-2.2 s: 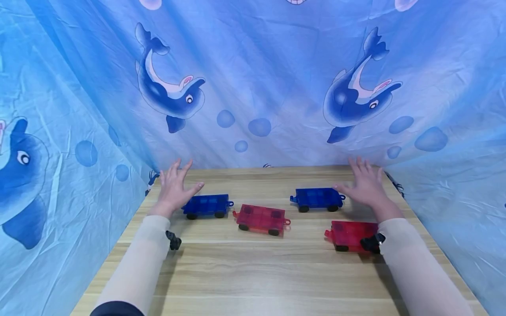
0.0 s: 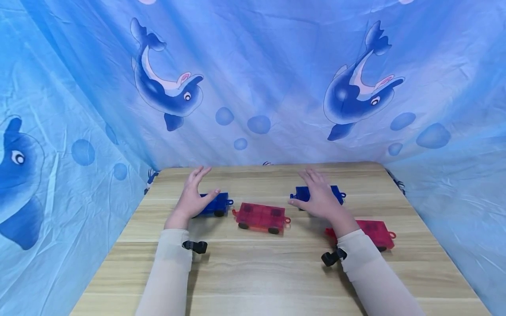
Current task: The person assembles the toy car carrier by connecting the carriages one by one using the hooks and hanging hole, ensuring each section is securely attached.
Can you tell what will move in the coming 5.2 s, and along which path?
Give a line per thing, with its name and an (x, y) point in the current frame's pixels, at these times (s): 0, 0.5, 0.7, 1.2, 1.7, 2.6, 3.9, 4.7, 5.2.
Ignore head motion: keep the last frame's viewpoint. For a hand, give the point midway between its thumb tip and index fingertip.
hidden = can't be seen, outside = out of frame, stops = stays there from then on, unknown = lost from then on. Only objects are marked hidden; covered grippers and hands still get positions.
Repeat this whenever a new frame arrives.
left hand: (210, 179) (214, 189) stops
right hand: (290, 186) (278, 196) (274, 201) (270, 208) (268, 213) (265, 220) (266, 218) (261, 213) (260, 213)

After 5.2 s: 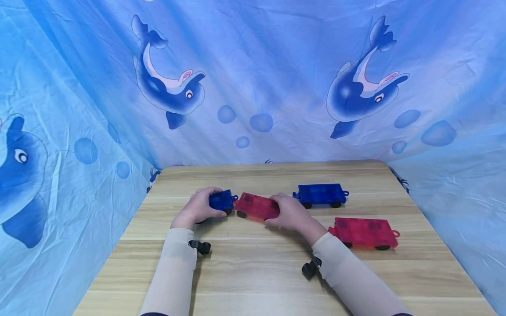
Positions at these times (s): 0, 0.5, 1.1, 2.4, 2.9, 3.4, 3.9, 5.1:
blue toy carriage: (211, 204) (209, 206) (205, 206) (201, 209) stops
left hand: (219, 204) (217, 206) (212, 207) (211, 206) (242, 202) (257, 210) stops
right hand: (262, 211) (262, 212) (261, 210) (263, 207) (277, 196) (293, 192) (303, 195) (297, 200)

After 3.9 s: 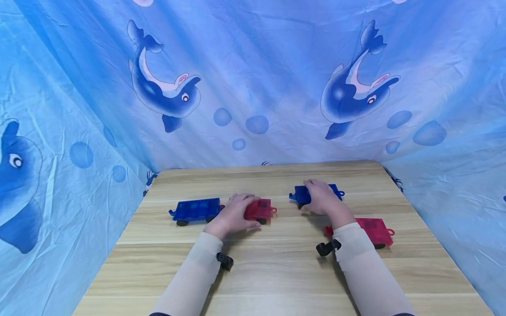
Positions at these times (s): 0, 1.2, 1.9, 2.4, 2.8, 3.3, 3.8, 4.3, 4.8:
blue toy carriage: (197, 211) (195, 211) (190, 212) (187, 212) (183, 212) (182, 213) (181, 212) stops
red toy carriage: (248, 210) (245, 208) (241, 208) (237, 207) (234, 207) (233, 207) stops
blue toy carriage: (317, 195) (309, 201) (300, 203) (293, 205) (286, 206) (284, 207) stops
left hand: (256, 213) (252, 211) (247, 208) (244, 207) (240, 207) (239, 208) (238, 208) stops
right hand: (299, 196) (293, 201) (285, 204) (276, 206) (270, 207) stops

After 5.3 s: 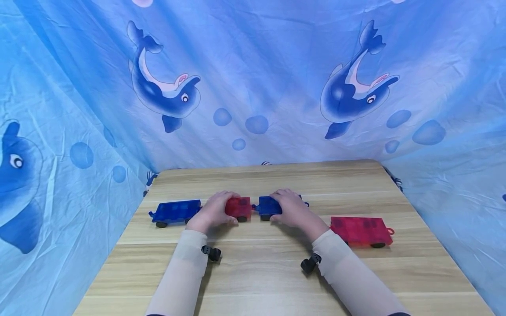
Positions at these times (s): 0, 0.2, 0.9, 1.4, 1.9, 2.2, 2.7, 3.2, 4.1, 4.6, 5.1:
red toy carriage: (361, 232) (361, 232) (361, 232) (361, 232) (358, 227) (353, 217) (345, 207) (341, 206) (340, 207) (338, 206) (334, 206)
left hand: (234, 211) (234, 211) (241, 207) (257, 206) (270, 205) (277, 205) (285, 205) stops
right hand: (265, 208) (268, 209) (324, 216) (335, 227) (335, 230) (331, 220) (323, 209) (320, 208) (319, 206) (317, 206) (313, 205)

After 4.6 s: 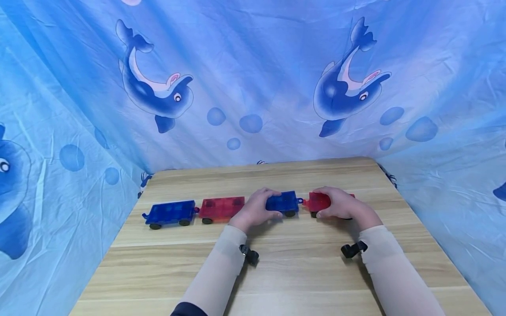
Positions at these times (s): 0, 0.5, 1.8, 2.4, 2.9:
red toy carriage: (333, 205) (329, 204) (322, 201) stops
right hand: (312, 205) (307, 204) (303, 201) stops

